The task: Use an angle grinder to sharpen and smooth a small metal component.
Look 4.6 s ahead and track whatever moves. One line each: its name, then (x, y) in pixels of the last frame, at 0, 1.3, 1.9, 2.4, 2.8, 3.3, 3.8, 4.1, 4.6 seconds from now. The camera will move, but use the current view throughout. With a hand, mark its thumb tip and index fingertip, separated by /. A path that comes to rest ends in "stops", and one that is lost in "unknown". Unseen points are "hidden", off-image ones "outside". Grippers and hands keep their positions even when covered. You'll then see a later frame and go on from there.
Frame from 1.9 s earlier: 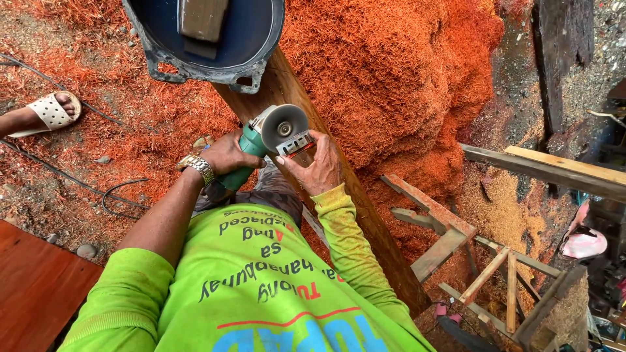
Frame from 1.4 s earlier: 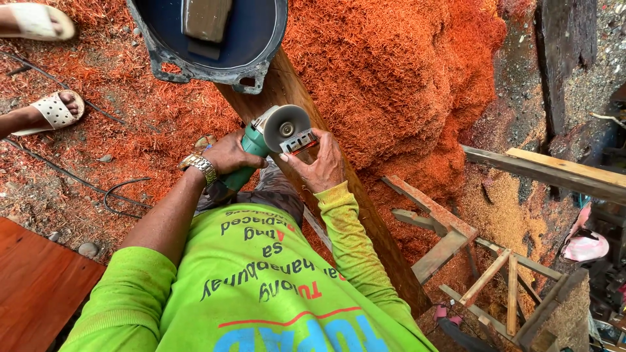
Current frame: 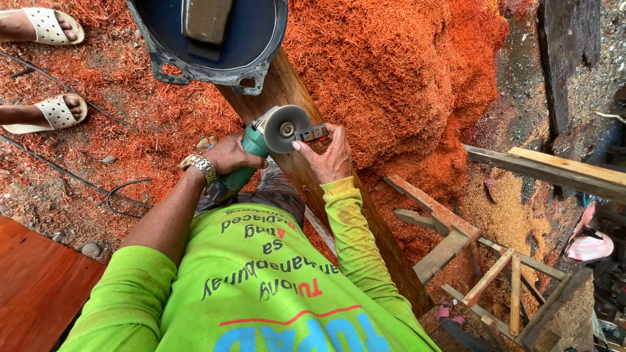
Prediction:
small metal blade in holder: (312, 134) (322, 130) (296, 143) (302, 139) (309, 136) (315, 134) (319, 132) (322, 130) (363, 155)
right hand: (295, 143)/(327, 126) (306, 137)/(337, 128) (280, 159)/(311, 133) (287, 152)/(317, 130) (294, 148)/(325, 129) (299, 141)/(329, 128) (303, 139)/(332, 129) (306, 137)/(335, 127) (389, 157)/(350, 144)

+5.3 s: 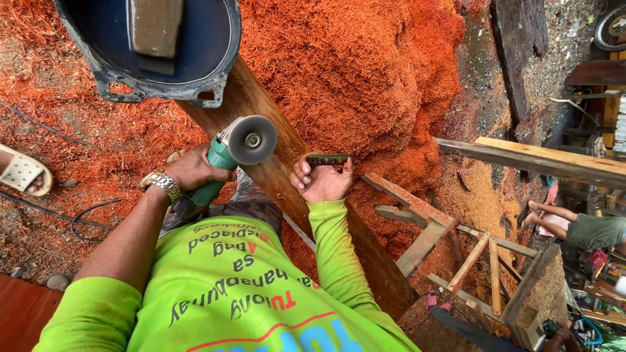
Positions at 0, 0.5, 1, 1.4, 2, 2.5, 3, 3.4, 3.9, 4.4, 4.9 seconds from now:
small metal blade in holder: (327, 159) (310, 158) (266, 154) (264, 152) (263, 151) (266, 148) (270, 145) (275, 142) (261, 154) (263, 152) (268, 149)
right hand: (351, 158)/(314, 154) (330, 165)/(300, 147) (250, 168)/(281, 138) (247, 166)/(278, 140) (245, 162)/(275, 140) (248, 160)/(279, 139) (251, 155)/(282, 138) (258, 152)/(287, 136) (245, 169)/(275, 143) (246, 166)/(276, 144) (251, 160)/(281, 141)

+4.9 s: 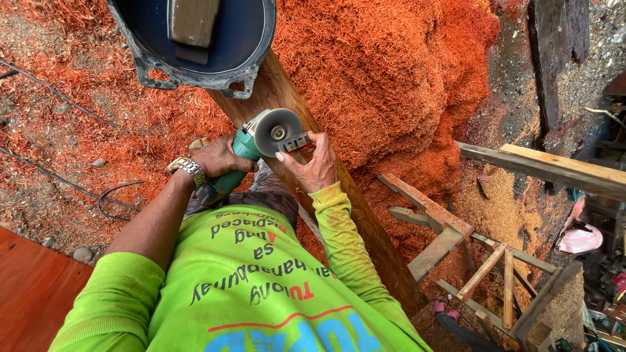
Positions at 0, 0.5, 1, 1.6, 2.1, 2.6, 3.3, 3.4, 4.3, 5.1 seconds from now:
small metal blade in holder: (294, 144) (307, 137) (354, 156) (349, 157) (305, 150) (291, 148) (292, 147) (294, 146) (303, 138) (350, 159)
right hand: (277, 154)/(308, 137) (299, 142)/(321, 130) (378, 158)/(344, 149) (373, 158)/(341, 149) (296, 166)/(316, 140) (273, 164)/(304, 135) (275, 159)/(305, 134) (277, 157)/(307, 133) (288, 149)/(318, 130) (373, 161)/(342, 155)

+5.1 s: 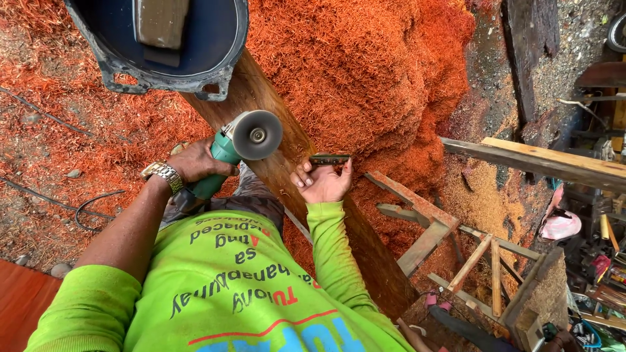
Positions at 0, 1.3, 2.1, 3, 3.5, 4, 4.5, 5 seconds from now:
small metal blade in holder: (330, 159) (322, 157) (306, 157) (269, 152) (269, 151) (269, 150) (271, 148) (272, 145)
right hand: (352, 160)/(322, 155) (343, 157)/(314, 147) (325, 168)/(301, 146) (251, 165)/(286, 140) (250, 164)/(282, 140) (250, 161)/(283, 140) (253, 160)/(285, 139) (256, 157)/(287, 136)

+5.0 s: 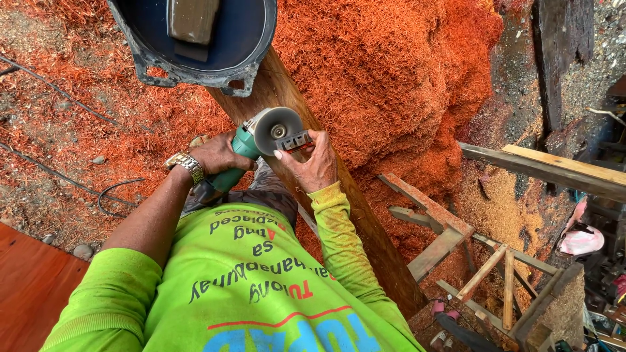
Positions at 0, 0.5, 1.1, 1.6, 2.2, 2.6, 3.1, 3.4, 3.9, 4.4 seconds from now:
small metal blade in holder: (292, 142) (296, 139) (302, 137) (307, 135) (311, 133) (312, 133) (314, 134) (290, 146) stops
right hand: (276, 153)/(308, 134) (280, 149)/(311, 132) (284, 146)/(316, 133) (288, 143)/(318, 130) (292, 141)/(323, 130) (294, 139)/(325, 131) (298, 137)/(329, 131) (276, 157)/(308, 133) (267, 161)/(298, 137) (272, 159)/(301, 138)

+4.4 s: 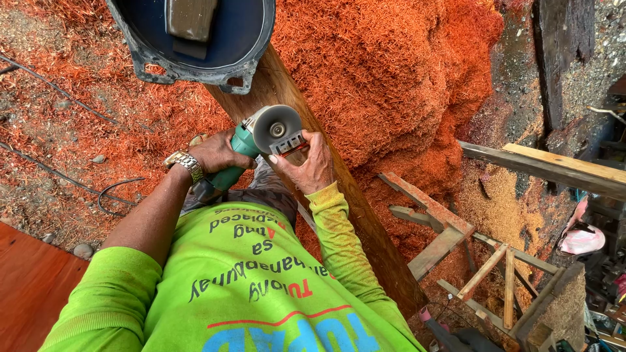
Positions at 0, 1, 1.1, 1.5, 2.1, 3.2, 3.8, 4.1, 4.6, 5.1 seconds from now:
small metal blade in holder: (287, 144) (295, 140) (296, 140) (298, 138) (304, 135) (312, 132) (327, 135) (353, 158) (349, 161) (333, 155)
right hand: (273, 158)/(302, 137) (279, 149)/(309, 133) (280, 147)/(311, 132) (283, 149)/(313, 132) (288, 146)/(318, 129) (295, 139)/(324, 128) (323, 140)/(333, 131) (378, 162)/(337, 151) (370, 163)/(340, 154) (354, 155)/(335, 149)

